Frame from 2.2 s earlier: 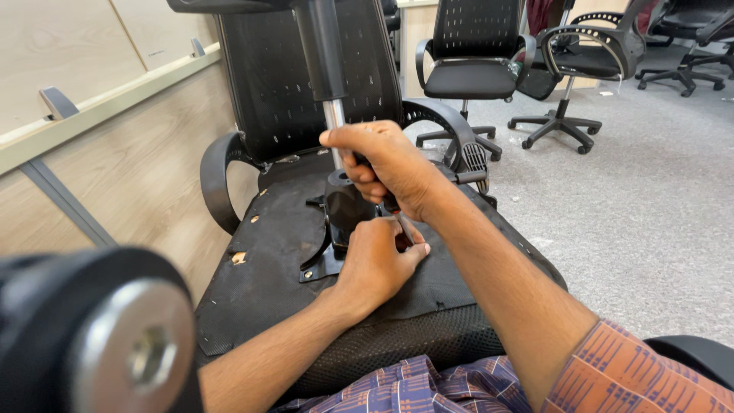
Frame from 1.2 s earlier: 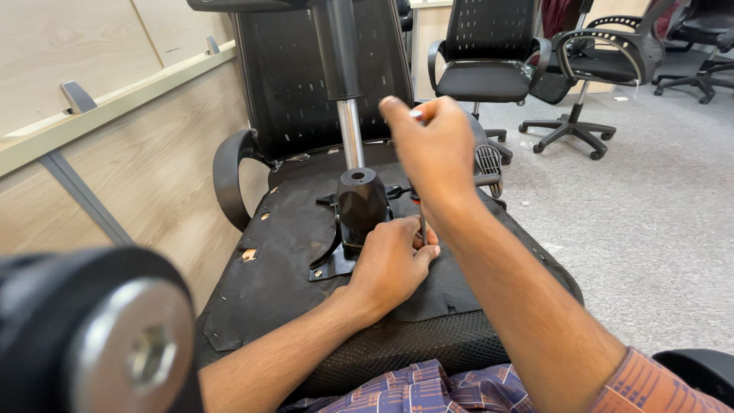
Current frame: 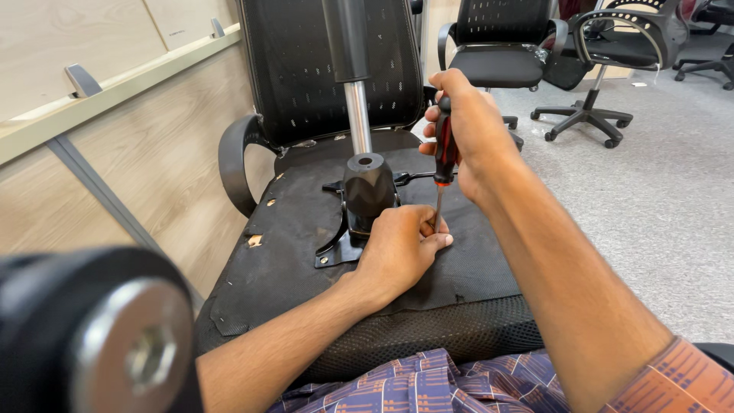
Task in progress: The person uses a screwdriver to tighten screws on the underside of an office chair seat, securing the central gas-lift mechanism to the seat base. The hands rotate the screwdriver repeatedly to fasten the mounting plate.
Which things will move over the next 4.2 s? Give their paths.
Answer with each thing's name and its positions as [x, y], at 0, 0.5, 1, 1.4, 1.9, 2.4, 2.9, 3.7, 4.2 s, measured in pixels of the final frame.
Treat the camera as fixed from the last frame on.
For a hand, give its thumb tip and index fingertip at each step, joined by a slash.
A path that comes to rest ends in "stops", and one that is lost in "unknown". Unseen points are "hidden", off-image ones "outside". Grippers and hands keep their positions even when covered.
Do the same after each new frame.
red and black screwdriver: [444, 161] [431, 165] [437, 157] [429, 158] [432, 158] [422, 161] [424, 158] [434, 155] [439, 154]
left hand: [448, 240]/[439, 237] [443, 239]/[440, 229] [445, 239]/[436, 232] [446, 239]/[434, 237] [440, 234]/[438, 225] [440, 235]/[433, 230] [439, 235]/[438, 225] [434, 232]/[435, 217] [438, 233]/[432, 222]
right hand: [436, 76]/[439, 99] [410, 88]/[425, 102] [445, 79]/[431, 92] [441, 73]/[407, 95] [436, 74]/[420, 89] [411, 78]/[412, 99] [433, 72]/[417, 95] [446, 71]/[422, 89] [454, 68]/[436, 109]

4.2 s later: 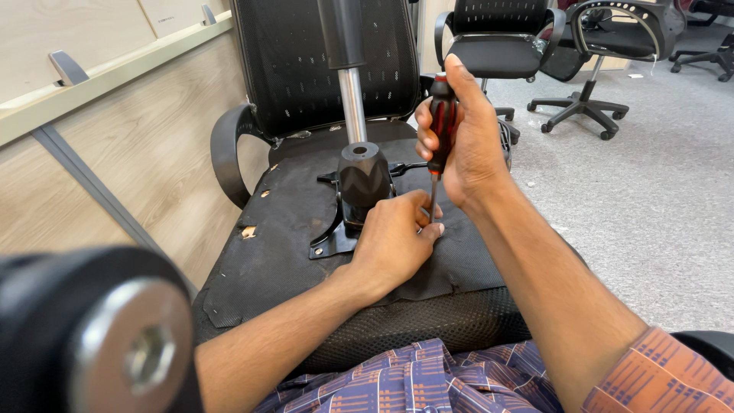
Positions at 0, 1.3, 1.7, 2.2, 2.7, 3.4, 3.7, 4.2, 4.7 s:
red and black screwdriver: [439, 147] [431, 150] [426, 152] [427, 150] [428, 151] [425, 152] [421, 158] [421, 156] [432, 151]
right hand: [456, 58]/[437, 101] [423, 77]/[426, 85] [440, 75]/[415, 83] [440, 68]/[409, 84] [436, 65]/[406, 93] [425, 66]/[397, 87] [419, 80]/[407, 101] [430, 67]/[403, 104] [449, 60]/[409, 101]

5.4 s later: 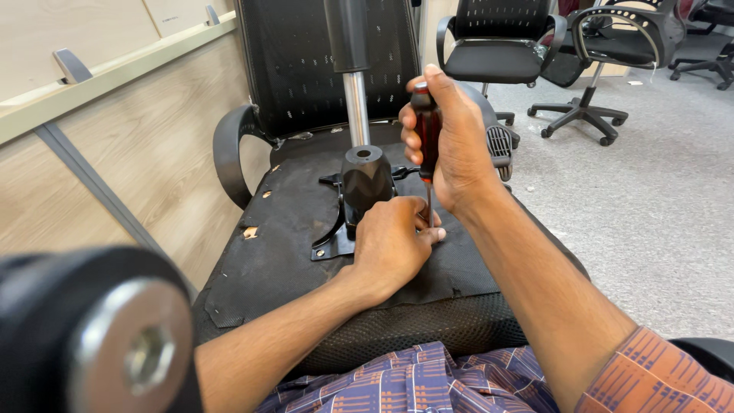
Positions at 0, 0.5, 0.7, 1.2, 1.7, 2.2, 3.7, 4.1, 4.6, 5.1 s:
left hand: [440, 235]/[432, 231] [435, 229]/[431, 224] [439, 230]/[430, 227] [433, 232]/[431, 217] [436, 231]/[428, 220] [440, 231]/[435, 219] [435, 229]/[435, 212] [439, 230]/[434, 217] [438, 231]/[435, 215] [433, 233]/[426, 205]
right hand: [433, 66]/[414, 89] [403, 88]/[403, 105] [427, 77]/[403, 90] [438, 77]/[418, 93] [441, 71]/[409, 122] [443, 66]/[417, 91] [456, 69]/[442, 90] [452, 69]/[419, 94] [440, 61]/[413, 81] [434, 68]/[417, 81]

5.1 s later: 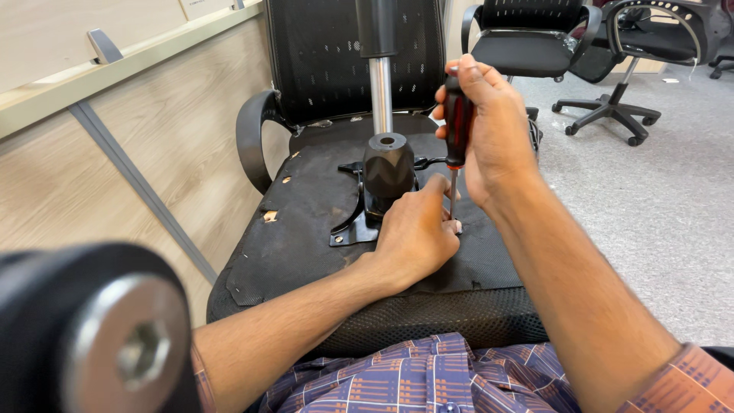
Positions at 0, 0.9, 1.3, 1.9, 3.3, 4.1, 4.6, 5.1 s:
left hand: [455, 226]/[448, 197] [462, 222]/[452, 187] [461, 223]/[452, 189] [464, 226]/[450, 195] [461, 222]/[457, 197] [465, 224]/[455, 207] stops
right hand: [468, 55]/[448, 68] [481, 53]/[460, 82] [504, 42]/[473, 72] [473, 64]/[447, 88] [498, 43]/[457, 69] [495, 52]/[461, 74] [481, 54]/[450, 55] [451, 86]/[458, 60]

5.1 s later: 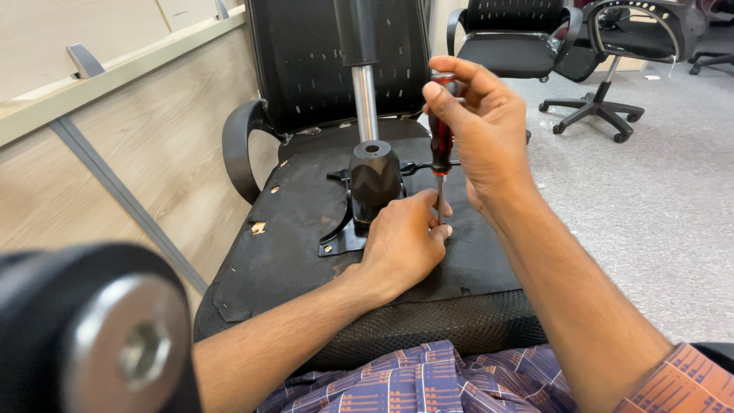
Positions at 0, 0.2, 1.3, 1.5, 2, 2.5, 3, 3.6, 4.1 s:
right hand: [429, 93]/[434, 68] [437, 82]/[426, 72] [439, 75]/[435, 72] [452, 67]/[416, 79] [466, 57]/[444, 78] [451, 50]/[423, 73] [477, 49]/[440, 70] [467, 51]/[426, 73] [473, 45]/[431, 78]

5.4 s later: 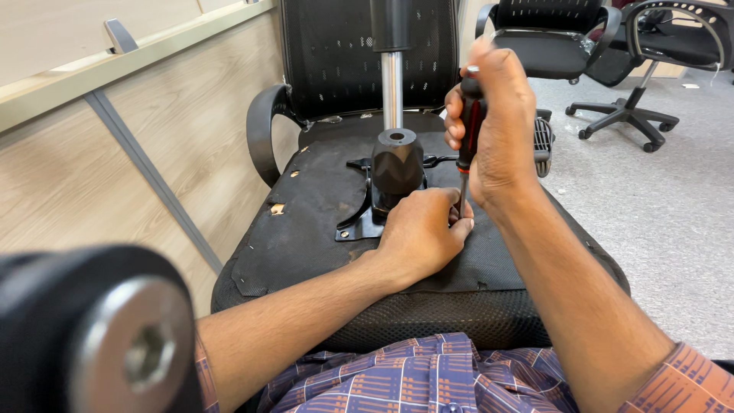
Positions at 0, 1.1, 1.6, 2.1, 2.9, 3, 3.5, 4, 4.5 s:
red and black screwdriver: [468, 145] [501, 141] [488, 142] [520, 148] [510, 153] [508, 151] [501, 124] [500, 115] [475, 116]
left hand: [469, 224]/[463, 223] [475, 221]/[467, 217] [478, 222]/[473, 210] [483, 219]/[477, 212] [484, 218]/[475, 214] [482, 219]/[475, 215] [480, 223]/[474, 206] [475, 224]/[468, 208] [473, 226]/[469, 212]
right hand: [487, 50]/[469, 79] [545, 50]/[529, 63] [511, 45]/[493, 56] [565, 58]/[553, 75] [572, 73]/[567, 92] [569, 64]/[558, 96] [558, 50]/[517, 65] [541, 38]/[511, 50] [496, 61]/[473, 69]

